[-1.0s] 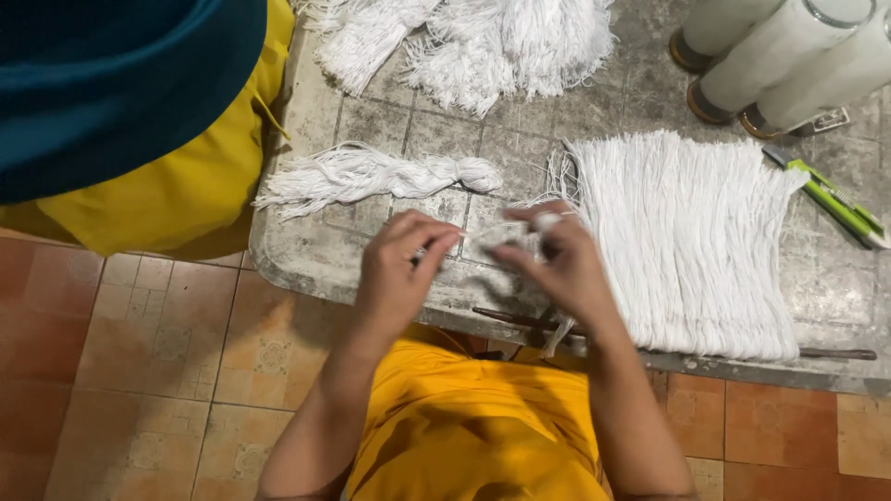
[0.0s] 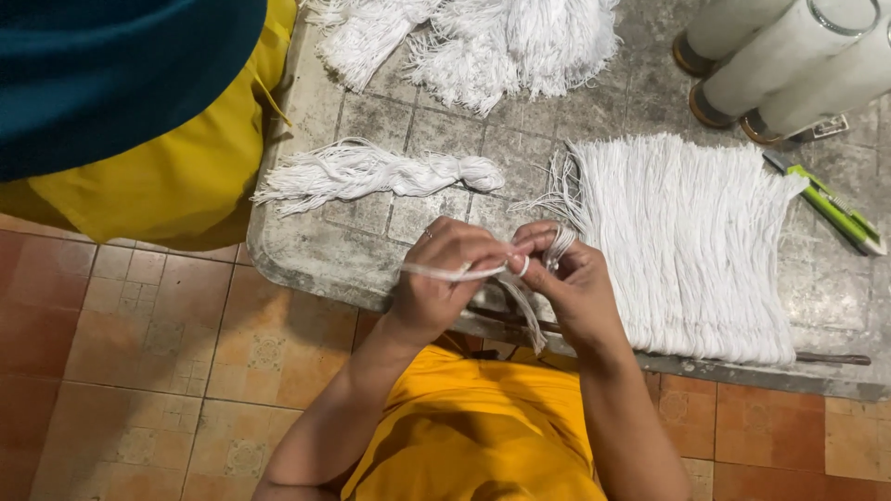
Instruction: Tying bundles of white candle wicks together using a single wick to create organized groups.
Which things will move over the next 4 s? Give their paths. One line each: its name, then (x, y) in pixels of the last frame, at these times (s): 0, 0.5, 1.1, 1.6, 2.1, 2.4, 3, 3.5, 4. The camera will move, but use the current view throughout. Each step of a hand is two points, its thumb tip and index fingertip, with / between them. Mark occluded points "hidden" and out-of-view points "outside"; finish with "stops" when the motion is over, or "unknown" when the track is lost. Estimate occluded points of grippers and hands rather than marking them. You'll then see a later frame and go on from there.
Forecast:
left hand: (496, 261)/(501, 250) (518, 248)/(510, 248) (512, 246)/(510, 246) (492, 240)/(500, 248) (483, 239)/(492, 245) (483, 235)/(492, 242) (479, 239)/(488, 244) (503, 254)/(499, 259) (508, 249)/(512, 243)
right hand: (506, 262)/(513, 255) (520, 247)/(527, 247) (526, 242)/(520, 254) (521, 246)/(519, 255) (517, 253)/(514, 255) (520, 258)/(513, 257) (526, 259)/(516, 263) (515, 261)/(504, 254) (551, 257)/(517, 247)

